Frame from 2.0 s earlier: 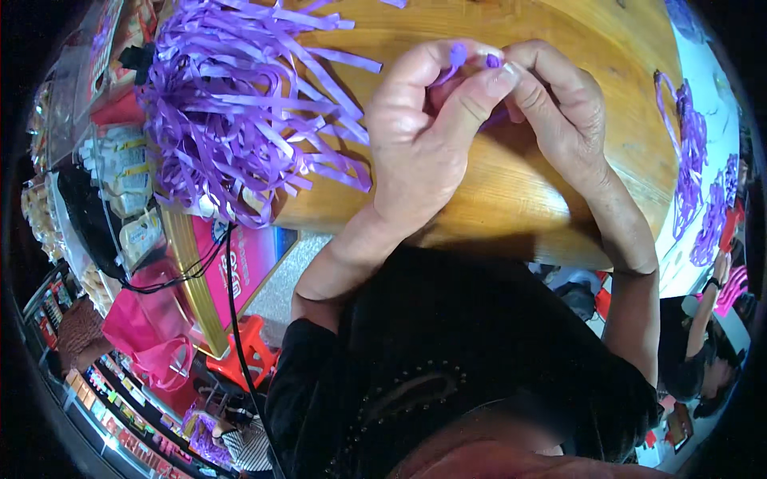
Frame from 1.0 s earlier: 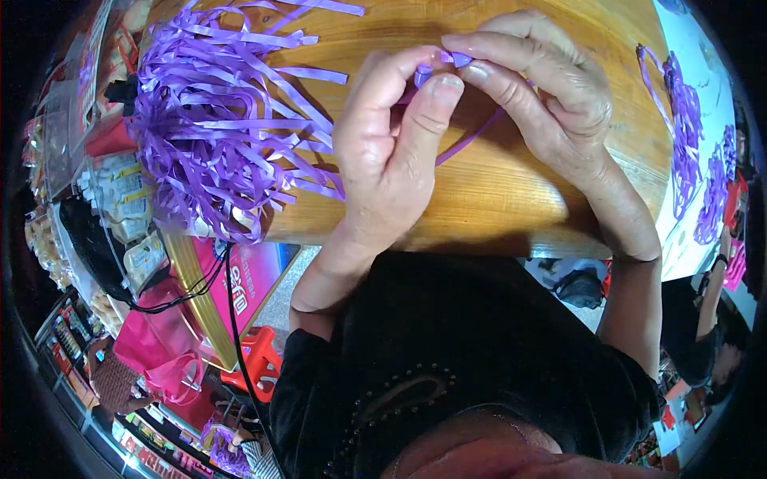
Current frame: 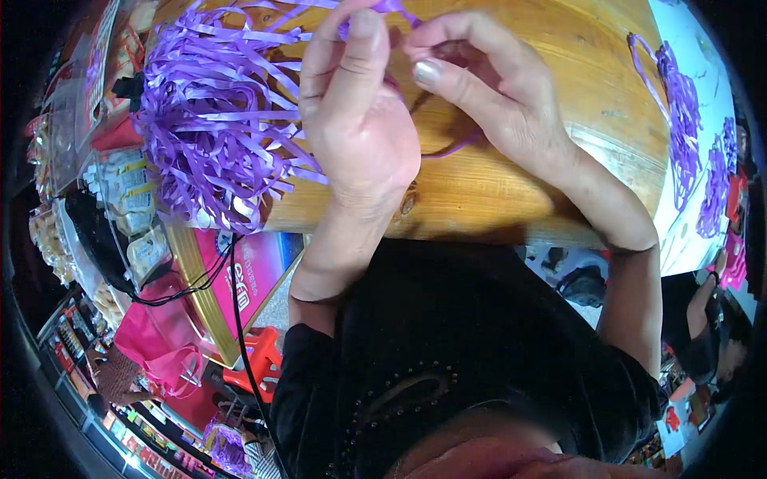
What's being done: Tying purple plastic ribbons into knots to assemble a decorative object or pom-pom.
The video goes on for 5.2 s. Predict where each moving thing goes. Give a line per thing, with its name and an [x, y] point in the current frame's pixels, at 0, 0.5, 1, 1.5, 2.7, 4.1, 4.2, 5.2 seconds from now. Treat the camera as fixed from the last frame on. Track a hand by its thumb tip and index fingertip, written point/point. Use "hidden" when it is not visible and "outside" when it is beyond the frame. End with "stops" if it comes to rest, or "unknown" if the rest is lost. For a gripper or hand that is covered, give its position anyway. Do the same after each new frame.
purple ribbon strip: [401, 14] [414, 70] [447, 63] [478, 53] [436, 54] [447, 75] [448, 76] [440, 74]
left hand: [346, 16]/outside [284, 25]/outside [381, 42]/[373, 37] [445, 86]/[451, 86] [417, 70]/[408, 48] [443, 91]/[427, 68] [444, 92]/[428, 69] [425, 93]/[416, 72]
right hand: [451, 106]/[456, 91] [426, 73]/[417, 79] [470, 23]/outside [464, 70]/[435, 40] [476, 56]/[459, 24] [477, 76]/[456, 52] [478, 76]/[459, 53] [469, 93]/[441, 56]

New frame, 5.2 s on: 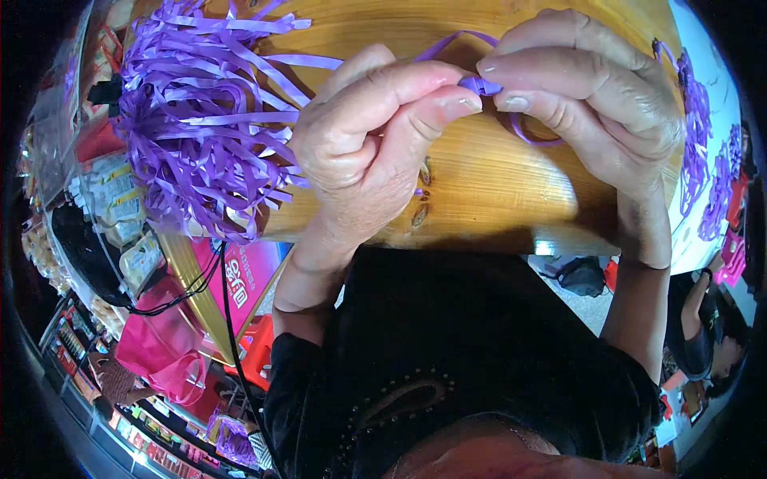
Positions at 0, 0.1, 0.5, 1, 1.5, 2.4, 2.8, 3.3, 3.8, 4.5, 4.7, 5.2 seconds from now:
purple ribbon strip: [481, 85] [496, 81] [492, 95] [508, 76] [496, 77] [495, 30] [528, 91] [526, 88] [530, 111] [558, 91] [572, 90] [612, 120]
left hand: [455, 102]/[448, 76] [460, 99]/[452, 76] [471, 112]/[466, 90] [470, 95]/[461, 71] [481, 102]/[466, 68] [494, 124]/[515, 104] [493, 110]/[501, 95] [511, 110]/[497, 80] [516, 128]/[512, 96] [532, 181]/[539, 159] [530, 200]/[564, 190] [578, 190]/[586, 172]
right hand: [517, 116]/[494, 70] [520, 112]/[497, 64] [514, 114]/[499, 77] [514, 111]/[493, 57] [521, 103]/[504, 44] [539, 120]/[542, 119] [559, 90]/[528, 101] [548, 111]/[535, 47] [538, 143]/[534, 85] [571, 195]/[581, 168] [587, 209]/[586, 197] [615, 207]/[608, 182]

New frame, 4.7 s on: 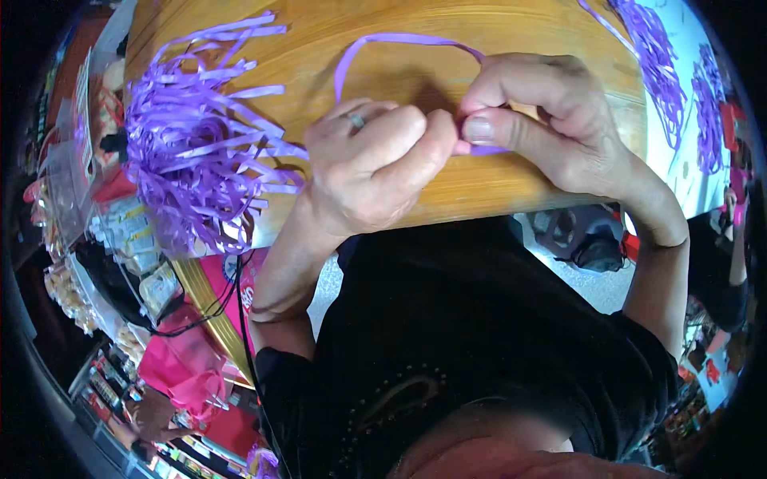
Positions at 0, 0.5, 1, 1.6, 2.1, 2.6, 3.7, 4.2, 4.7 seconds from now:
purple ribbon strip: [419, 40] [485, 48] [635, 101] [644, 93] [638, 98] [556, 74] hidden hidden hidden
left hand: [440, 148]/[451, 123] [491, 127]/[486, 106] [450, 63]/[451, 50] [498, 62]/[494, 28] [615, 81]/[623, 42] [539, 58]/[541, 43] [355, 107]/[336, 92] [376, 119]/[364, 98] [368, 112]/[358, 101]
right hand: [478, 130]/[479, 122] [524, 123]/[511, 106] [737, 161]/[726, 140] [718, 141]/[712, 101] [672, 115]/[654, 72] [563, 49]/[541, 23] unknown

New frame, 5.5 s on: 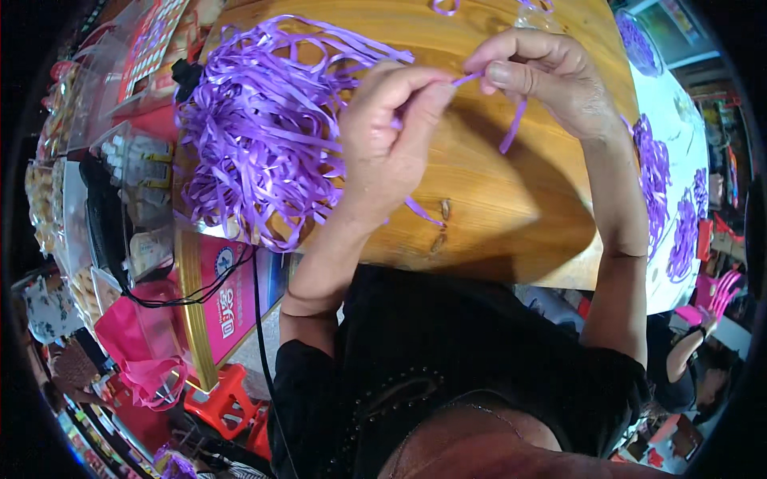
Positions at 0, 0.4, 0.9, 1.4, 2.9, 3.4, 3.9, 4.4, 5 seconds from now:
purple ribbon strip: [465, 80] [451, 109] [491, 105] [489, 102] [494, 101] [486, 111] [481, 102] [492, 104] [491, 105]
left hand: [439, 90]/[435, 77] [405, 88]/[401, 65] [490, 112]/[488, 104] [482, 106]/[479, 100] [491, 110]/[488, 100] [490, 117]/[487, 115] [485, 108]/[479, 104] stops
right hand: [497, 71]/[475, 66] [511, 110]/[500, 101] [517, 114]/[510, 95] [515, 116]/[511, 100] [508, 115]/[508, 96] [521, 129]/[515, 109] [513, 118]/[520, 106] [508, 105]/[506, 107] [507, 105]/[505, 111]

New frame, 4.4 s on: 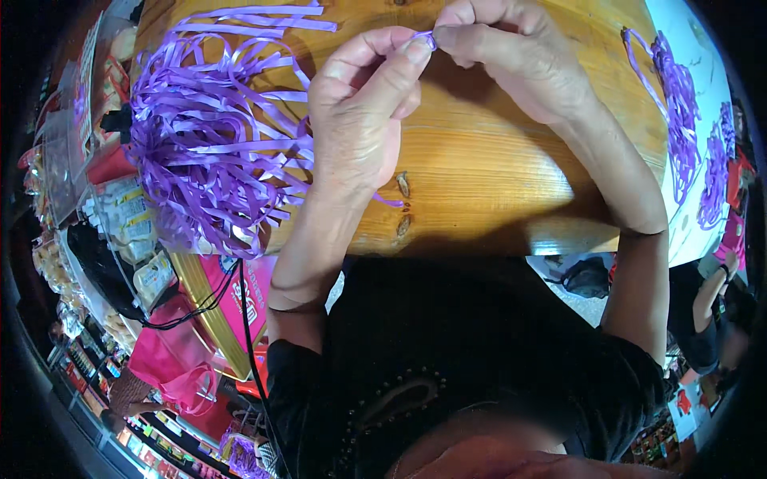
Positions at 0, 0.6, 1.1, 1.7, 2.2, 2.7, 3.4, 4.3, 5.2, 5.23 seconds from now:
purple ribbon strip: [424, 38] [420, 41] [398, 29] [398, 28] [389, 32] [398, 35] [415, 33] [412, 24] [404, 35] [406, 37]
left hand: [418, 48]/[416, 35] [408, 54]/[408, 41] [391, 40]/[389, 40] [365, 30]/[371, 29] [363, 30]/[364, 20] [380, 38]/[369, 21] [407, 36]/[393, 24] [422, 39]/[411, 33] [404, 46]/[402, 36] [406, 46]/[404, 35]
right hand: [451, 34]/[447, 37] [447, 34]/[446, 43] outside outside [409, 41]/[370, 1] [458, 37]/[441, 17] [451, 51]/[422, 42] [439, 45]/[438, 17] [444, 36]/outside [443, 38]/outside

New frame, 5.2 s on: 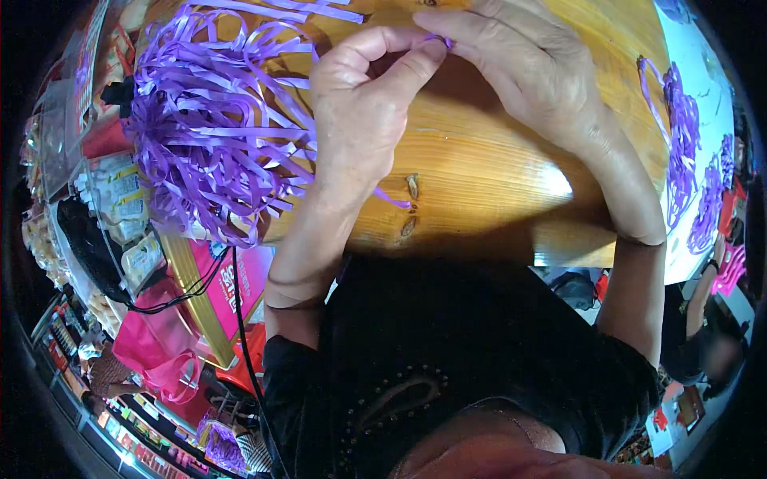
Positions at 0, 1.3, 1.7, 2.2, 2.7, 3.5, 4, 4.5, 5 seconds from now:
purple ribbon strip: [440, 41] [429, 35] [430, 39] [444, 44] [442, 38] [445, 44] [427, 22] [474, 57] [493, 127]
left hand: [437, 49]/[435, 38] [414, 48]/[422, 30] [420, 56]/[418, 35] [448, 62]/[440, 37] [435, 56]/[429, 38] [423, 52]/[418, 46] [391, 39]/[396, 23] [125, 86]/[146, 69] [497, 72]/[492, 34]
right hand: [477, 48]/[447, 3] [459, 38]/[455, 24] [464, 52]/[457, 32] [492, 58]/[495, 54] [506, 63]/[502, 55] [494, 51]/[487, 27] [422, 105]/[395, 27] [571, 81]/[546, 57] [537, 73]/[509, 47]

